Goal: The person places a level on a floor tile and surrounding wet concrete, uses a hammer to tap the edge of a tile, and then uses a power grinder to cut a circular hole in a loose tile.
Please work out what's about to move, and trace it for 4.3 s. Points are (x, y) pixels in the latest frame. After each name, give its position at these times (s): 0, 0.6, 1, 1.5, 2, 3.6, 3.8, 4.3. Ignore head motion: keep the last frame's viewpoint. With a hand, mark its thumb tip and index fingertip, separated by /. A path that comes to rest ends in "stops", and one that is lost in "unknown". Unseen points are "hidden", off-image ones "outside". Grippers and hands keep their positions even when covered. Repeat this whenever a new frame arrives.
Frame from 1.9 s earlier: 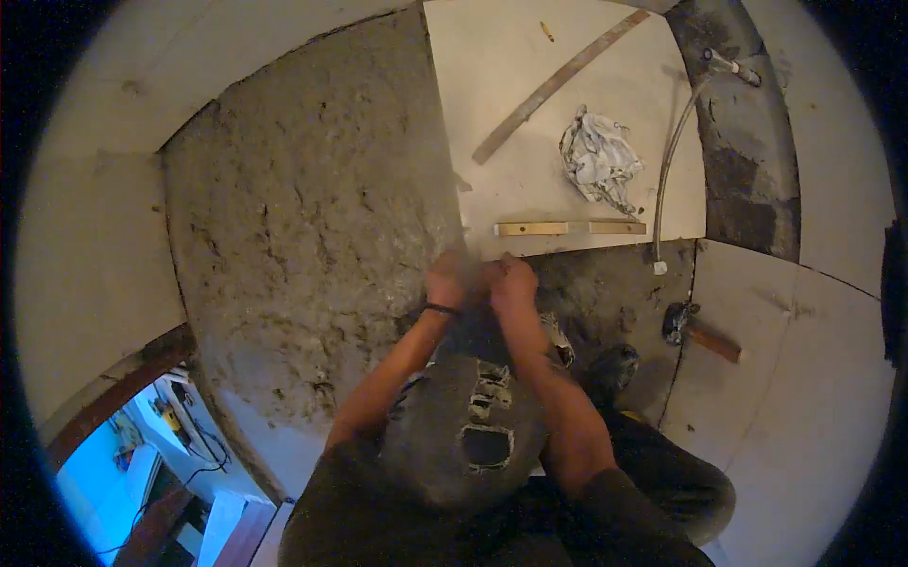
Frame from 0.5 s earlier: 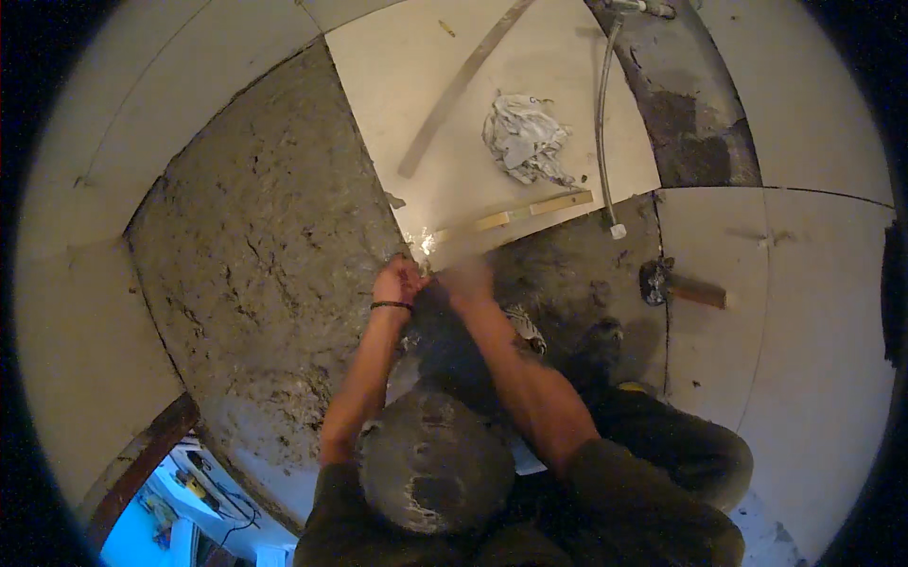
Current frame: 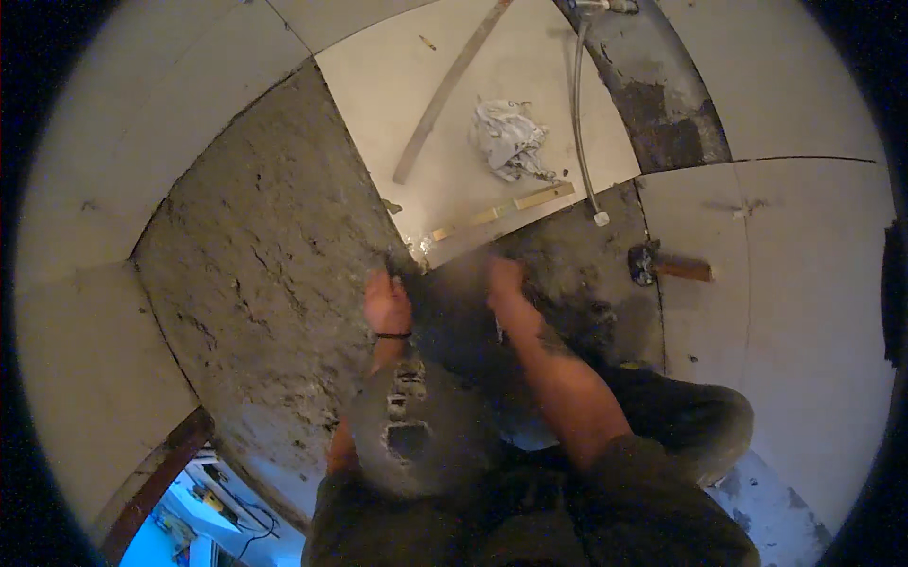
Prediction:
left hand: (396, 278)/(387, 266) (427, 274)/(423, 264) (422, 258)/(423, 261) (435, 262)/(417, 253) (409, 248)/(409, 249) (428, 268)/(429, 265) (406, 267)/(411, 264) (418, 278)/(420, 271)
right hand: (483, 276)/(485, 271) (477, 250)/(477, 252) (471, 249)/(468, 249) (476, 230)/(467, 223) (472, 243)/(467, 242) (511, 247)/(512, 246) (487, 251)/(487, 250) (490, 258)/(493, 259)

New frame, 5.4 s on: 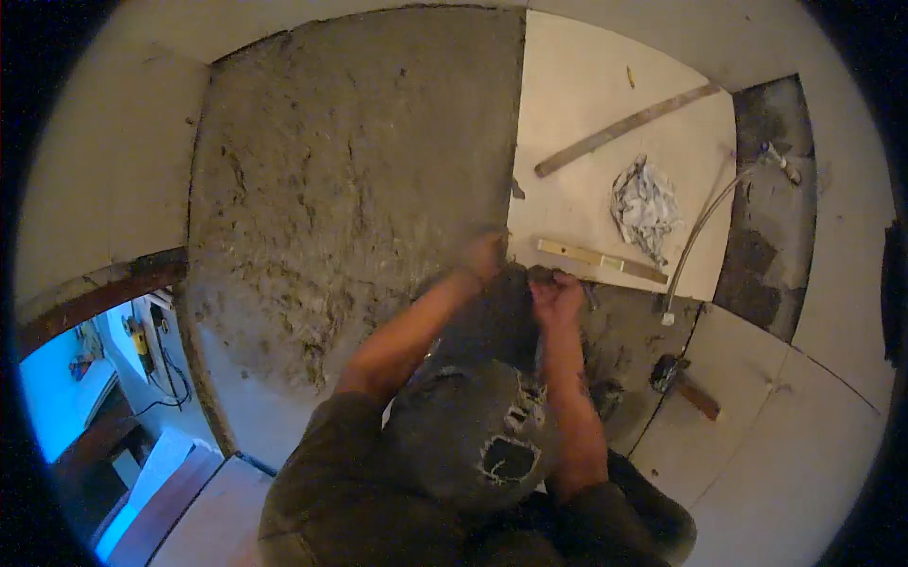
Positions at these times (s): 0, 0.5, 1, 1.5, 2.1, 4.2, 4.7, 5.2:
left hand: (507, 254)/(505, 249) (504, 283)/(499, 264) (508, 263)/(499, 245) (475, 253)/(465, 250) (488, 221)/(485, 231) (465, 240)/(474, 238) (459, 236)/(460, 229) (479, 246)/(471, 247)
right hand: (561, 279)/(557, 270) (521, 273)/(523, 265) (545, 276)/(544, 273) (550, 292)/(548, 295) (565, 281)/(564, 279) (606, 285)/(611, 283) (586, 284)/(589, 283) (586, 286)/(586, 288)

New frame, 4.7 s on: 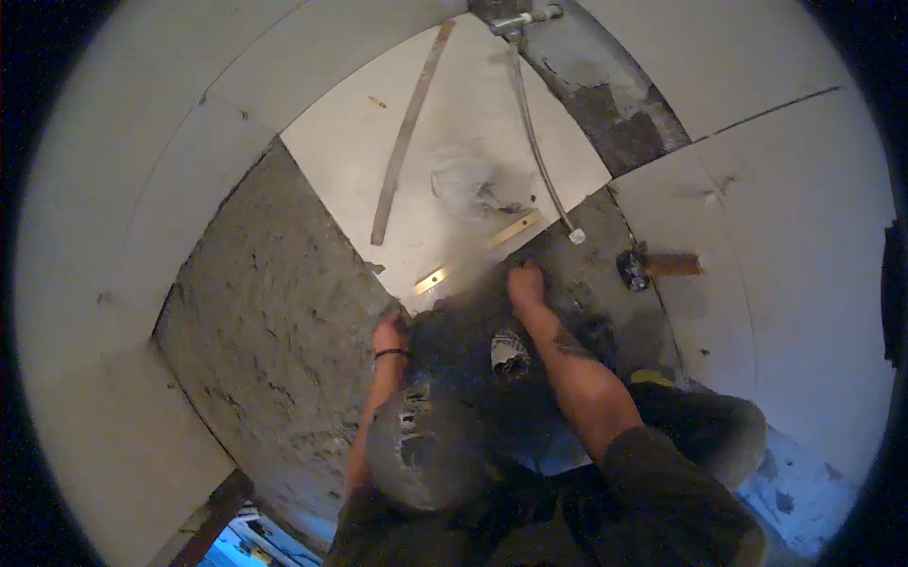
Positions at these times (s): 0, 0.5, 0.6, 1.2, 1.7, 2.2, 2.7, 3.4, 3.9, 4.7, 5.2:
left hand: (400, 317)/(398, 311) (413, 314)/(410, 319) (406, 320)/(399, 322) (399, 305)/(402, 306) (416, 294)/(414, 292) (430, 328)/(428, 321) (435, 306)/(428, 296) (424, 293)/(419, 291) (390, 306)/(378, 307) (447, 284)/(449, 282) (442, 288)/(449, 286)
right hand: (513, 270)/(517, 266) (517, 270)/(519, 272) (506, 273)/(511, 272) (519, 295)/(527, 286) (513, 251)/(506, 255) (508, 282)/(499, 285) (484, 297)/(480, 293) (472, 301)/(472, 291) (455, 320)/(466, 310) (478, 273)/(480, 261) (485, 288)/(483, 280)

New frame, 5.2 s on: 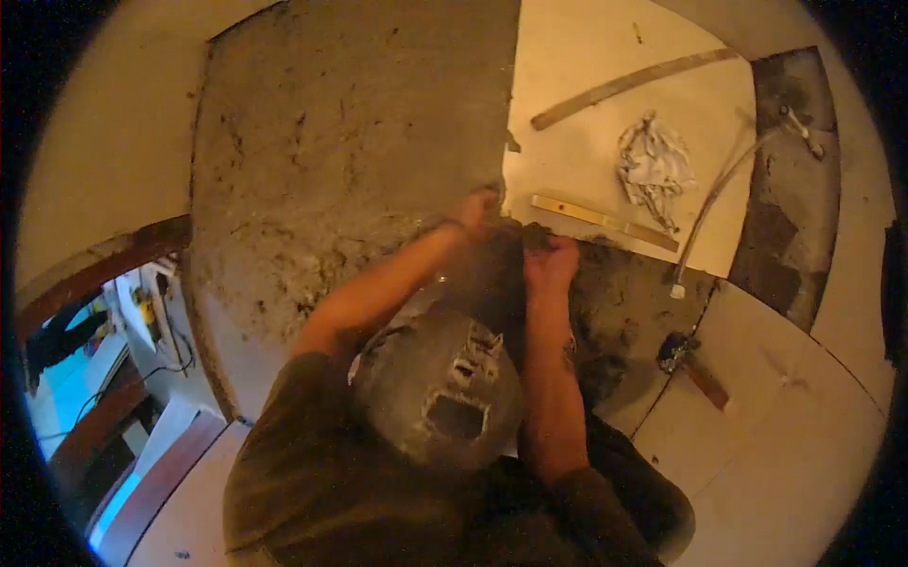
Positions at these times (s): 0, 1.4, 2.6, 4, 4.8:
left hand: (515, 211)/(520, 214) (463, 226)/(461, 220) (482, 209)/(470, 199) (505, 120)/(505, 122) (488, 49)/(489, 55)
right hand: (542, 242)/(544, 234) (524, 245)/(525, 241) (507, 234)/(506, 226) (519, 279)/(522, 272) (482, 291)/(493, 268)

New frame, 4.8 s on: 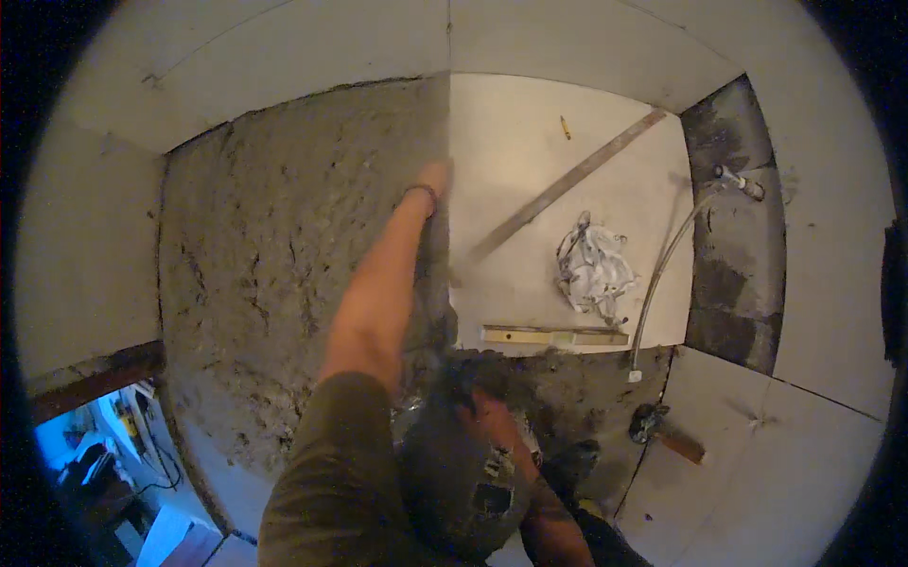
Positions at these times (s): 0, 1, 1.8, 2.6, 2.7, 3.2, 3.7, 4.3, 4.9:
lump of wet gray mortar: hidden hidden hidden hidden hidden hidden hidden (440, 377) (464, 351)
left hand: (447, 165)/(449, 170) (417, 291)/(406, 281) (440, 339)/(432, 328) (431, 336)/(426, 326) (439, 339)/(431, 334) (439, 322)/(449, 326) (436, 343)/(435, 340) (424, 355)/(425, 343) (438, 333)/(450, 328)
right hand: (460, 409)/(469, 385) (474, 381)/(478, 372) (495, 372)/(497, 368) (540, 358)/(535, 355) (536, 359)/(537, 358) (520, 361)/(523, 356) (485, 366)/(490, 363) (477, 397)/(484, 392) (474, 355)/(468, 355)

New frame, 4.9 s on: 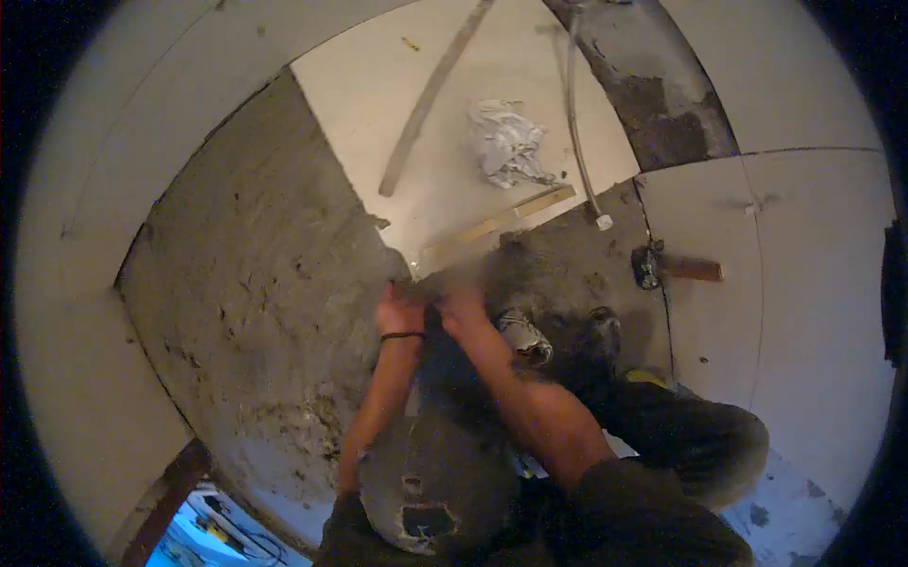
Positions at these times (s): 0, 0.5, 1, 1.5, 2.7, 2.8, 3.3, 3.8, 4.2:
lump of wet gray mortar: (423, 291) (410, 313) (418, 303) (409, 307) (292, 374) (256, 378) hidden hidden hidden
left hand: (388, 288)/(397, 278) (382, 322)/(380, 321) (394, 295)/(383, 308) (389, 296)/(377, 305) (284, 388)/(266, 369) (249, 387)/(234, 374) (269, 396)/(252, 387) (267, 382)/(250, 379) (290, 372)/(260, 362)
right hand: (435, 289)/(430, 292) (426, 317)/(431, 304) (432, 301)/(457, 289) (434, 308)/(461, 292) (331, 389)/(330, 381) (289, 393)/(290, 389) (300, 388)/(300, 380) (360, 364)/(350, 353) (615, 274)/(603, 261)

